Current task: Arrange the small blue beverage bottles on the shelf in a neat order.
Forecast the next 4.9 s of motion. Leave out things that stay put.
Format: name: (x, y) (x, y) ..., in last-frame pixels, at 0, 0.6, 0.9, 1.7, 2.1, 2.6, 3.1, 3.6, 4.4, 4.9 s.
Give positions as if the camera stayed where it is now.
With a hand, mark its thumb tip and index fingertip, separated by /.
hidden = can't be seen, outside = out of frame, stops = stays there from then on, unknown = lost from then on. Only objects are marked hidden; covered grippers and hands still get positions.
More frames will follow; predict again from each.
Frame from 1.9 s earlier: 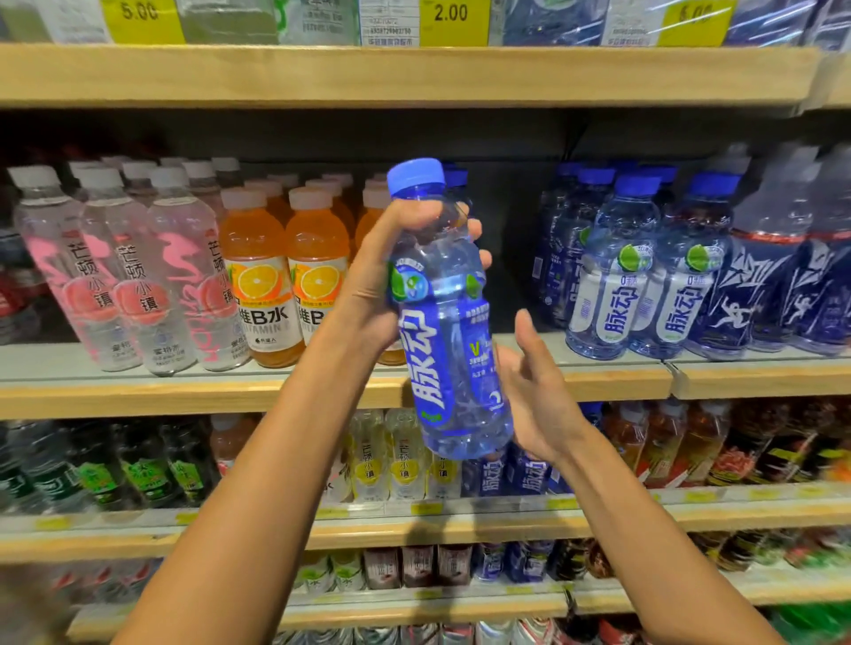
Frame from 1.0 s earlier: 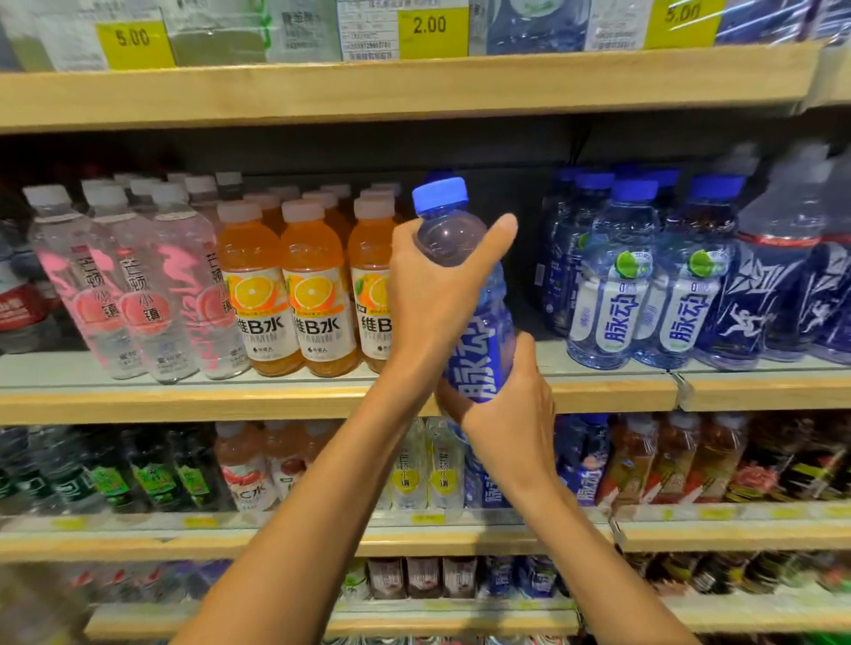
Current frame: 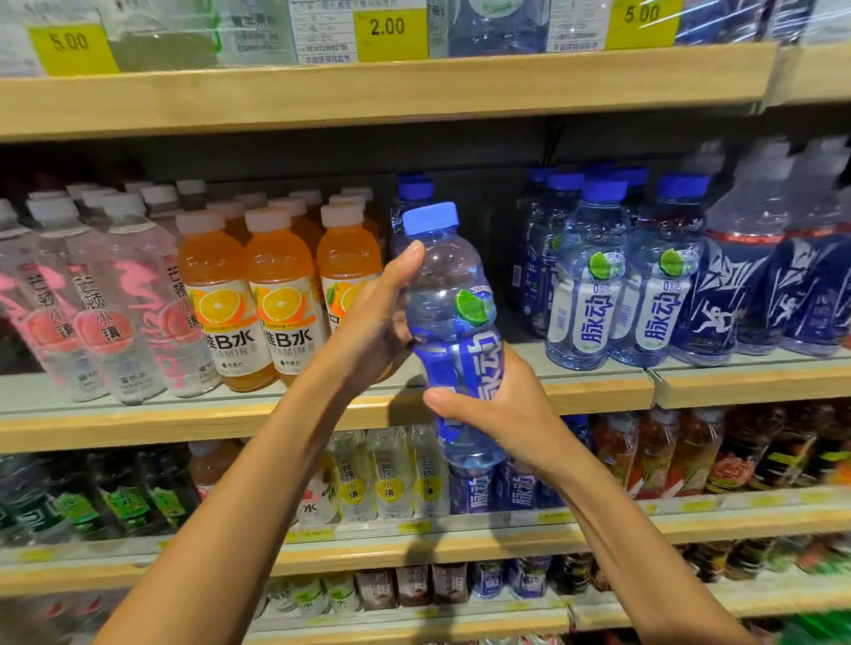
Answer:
small blue Mizone bottle: (456, 339) (487, 289) (478, 277) (476, 251) stops
small blue Mizone bottle: (406, 219) (406, 219) (406, 219) (406, 219) (406, 219) (411, 262) (441, 289) (414, 357) (435, 365) (432, 358)
left hand: (440, 244)/(461, 262) (450, 394)/(435, 385) (448, 396)/(431, 385) (447, 393)/(431, 384) (442, 392)/(426, 388) (443, 395)/(426, 388) (399, 309)/(420, 313) (455, 275)/(438, 269) (428, 264)/(446, 284) (465, 271)/(424, 265)
right hand: (425, 401)/(447, 358) (456, 337)/(501, 308) (468, 345)/(513, 313) (473, 299)/(505, 287) (412, 303)/(441, 299) (403, 293)/(439, 280) (434, 324)/(454, 306) (403, 391)/(427, 348) (427, 401)/(420, 380) (401, 410)/(455, 367)

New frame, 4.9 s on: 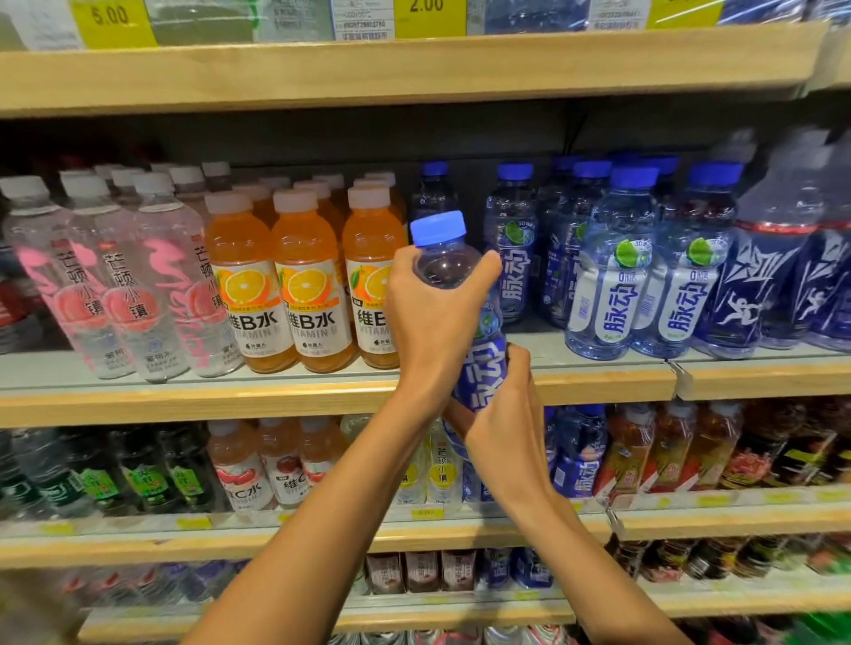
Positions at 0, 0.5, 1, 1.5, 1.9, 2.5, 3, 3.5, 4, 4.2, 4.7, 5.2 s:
small blue Mizone bottle: (468, 335) (471, 339) (522, 321) (519, 280) (507, 268) (518, 254) (522, 252) stops
small blue Mizone bottle: (433, 195) (433, 195) (433, 195) (433, 195) (433, 195) (433, 195) (433, 195) (433, 195) (430, 204) (431, 213) (405, 257) hidden
left hand: (494, 254)/(453, 248) (472, 243)/(499, 235) (456, 272)/(488, 291) (463, 386)/(456, 364) (461, 389)/(453, 365) (461, 389)/(452, 366) (461, 390)/(452, 369) (450, 384)/(440, 364) (449, 389)/(442, 361) (449, 390)/(443, 361) (449, 384)/(437, 372) (438, 242)/(447, 248)
right hand: (426, 392)/(479, 351) (473, 414)/(438, 378) (481, 372)/(527, 336) (476, 313)/(536, 292) (472, 304)/(522, 292) (482, 287)/(537, 279) (508, 304)/(539, 295) (436, 297)/(448, 286) (419, 275)/(444, 254) (420, 276)/(461, 255) (430, 302)/(473, 277) (427, 397)/(456, 352)

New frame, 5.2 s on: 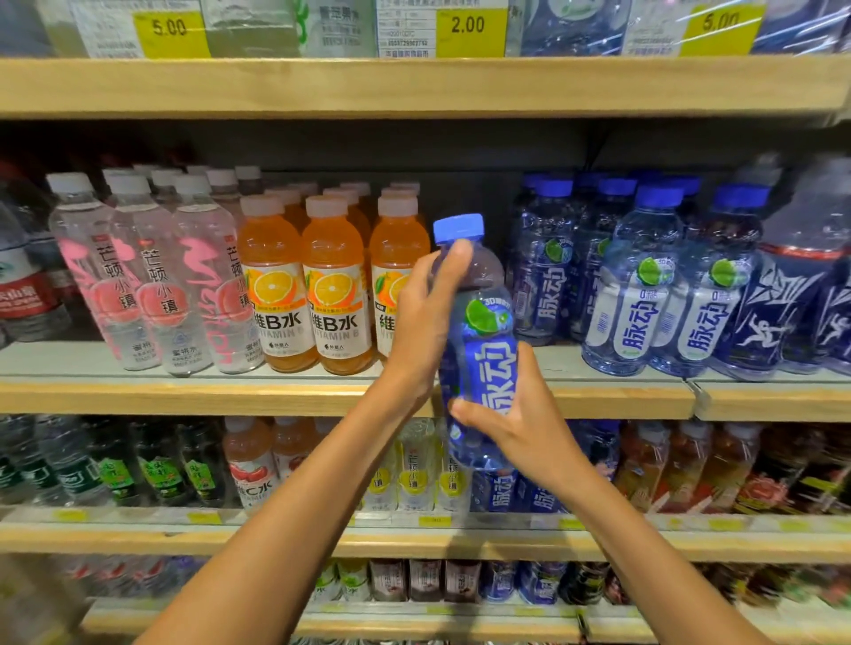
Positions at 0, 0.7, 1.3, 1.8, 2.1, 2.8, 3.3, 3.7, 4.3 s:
small blue Mizone bottle: (477, 343) (474, 343) (512, 347) (509, 356) (513, 358) (521, 361) (496, 372) (516, 387) (588, 297)
left hand: (468, 252)/(474, 258) (465, 237)/(496, 237) (503, 253)/(500, 275) (531, 269)/(531, 267) unknown
right hand: (448, 404)/(478, 360) (510, 370)/(403, 384) (468, 420)/(518, 390) (581, 389)/(474, 391) unknown

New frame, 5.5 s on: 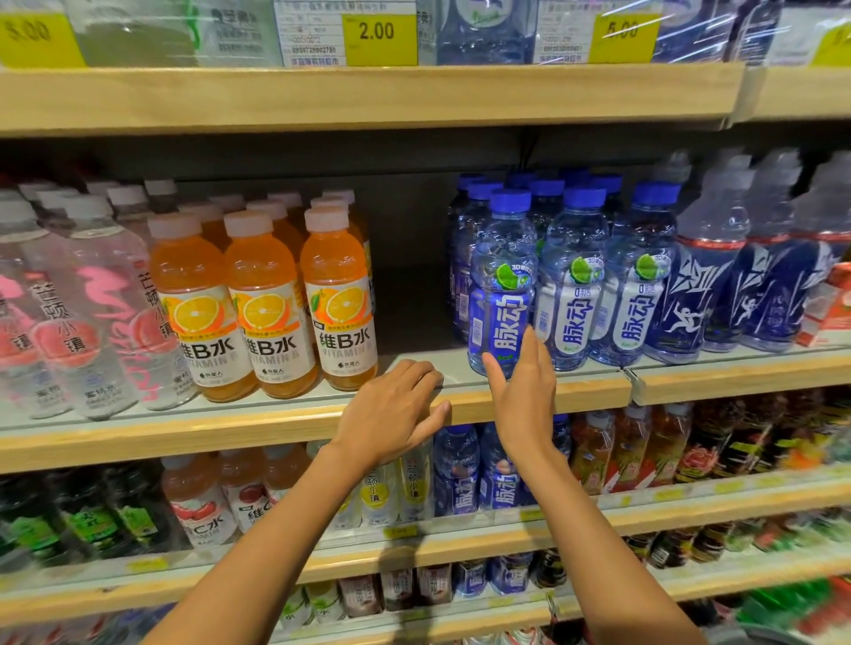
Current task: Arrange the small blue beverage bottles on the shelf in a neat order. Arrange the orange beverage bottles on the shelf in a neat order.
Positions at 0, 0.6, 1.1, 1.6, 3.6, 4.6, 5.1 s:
orange vitamin B drink bottle: (339, 299) (339, 299) (339, 299) (329, 295) (297, 364) (307, 339) (281, 354)
left hand: (451, 400)/(437, 387) (438, 410)/(433, 390) (326, 409)/(322, 391) (307, 429)/(337, 411) (298, 279)/(367, 260) (331, 254)/(342, 260) (265, 256)/(357, 256)
right hand: (488, 349)/(527, 321) (513, 354)/(522, 337) (410, 350)/(415, 342) (311, 338)/(361, 316) (311, 419)/(275, 405) (346, 357)/(326, 349) (313, 363)/(267, 391)

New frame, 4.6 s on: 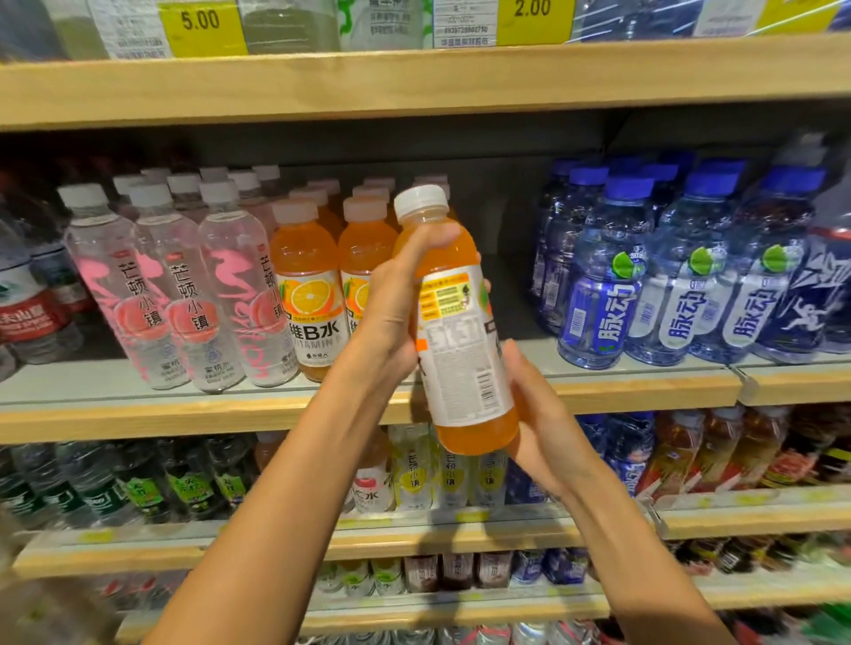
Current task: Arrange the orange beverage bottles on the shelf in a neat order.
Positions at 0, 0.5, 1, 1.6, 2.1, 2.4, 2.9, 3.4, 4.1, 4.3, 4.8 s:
orange vitamin B drink bottle: (453, 326) (443, 340) (458, 318) (451, 338) (462, 356) (509, 297) (515, 286) (513, 271) (510, 246) stops
orange vitamin B drink bottle: (431, 197) (431, 197) (431, 197) (431, 197) (431, 197) (431, 197) (431, 197) (431, 197) (431, 197) (433, 264) (448, 266)
left hand: (468, 240)/(467, 247) (429, 243)/(492, 243) (455, 224)/(452, 232) (471, 253)/(481, 243) (461, 255)/(511, 259) (452, 300)/(467, 314) (470, 392)/(453, 379) (470, 391)/(455, 377) (461, 387)/(447, 380) stops
right hand: (491, 345)/(445, 335) (463, 349)/(394, 375) (439, 366)/(469, 347) (475, 371)/(431, 359) (441, 416)/(421, 384) (470, 357)/(484, 319) (478, 328)/(508, 299) (489, 320)/(534, 306) (460, 305)/(481, 294) (422, 304)/(442, 310) (424, 303)/(441, 297)

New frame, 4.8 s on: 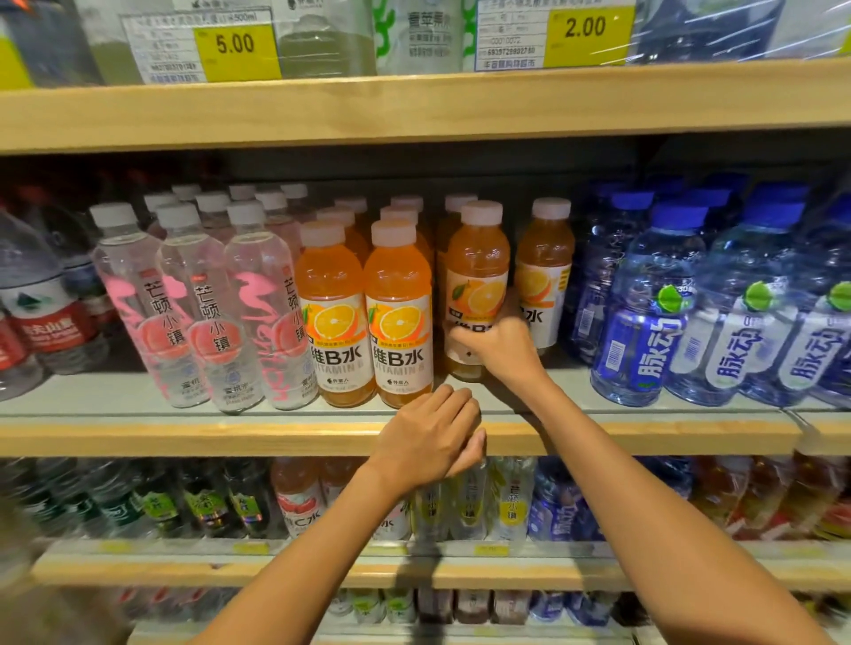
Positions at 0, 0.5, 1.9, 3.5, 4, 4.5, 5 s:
orange vitamin B drink bottle: (476, 290) (520, 365) (522, 362) (506, 372) (508, 403) (513, 409) (572, 325)
left hand: (482, 421)/(467, 412) (494, 280)/(498, 284) (515, 267)/(497, 266) (530, 272)/(492, 275) (529, 289)/(525, 285) (505, 301)/(541, 301) (506, 422)/(492, 398)
right hand: (449, 328)/(468, 322) (474, 400)/(494, 348) (479, 418)/(502, 379) (456, 446)/(523, 380) (514, 455)/(466, 413) (477, 467)/(460, 418) (517, 372)/(561, 336)

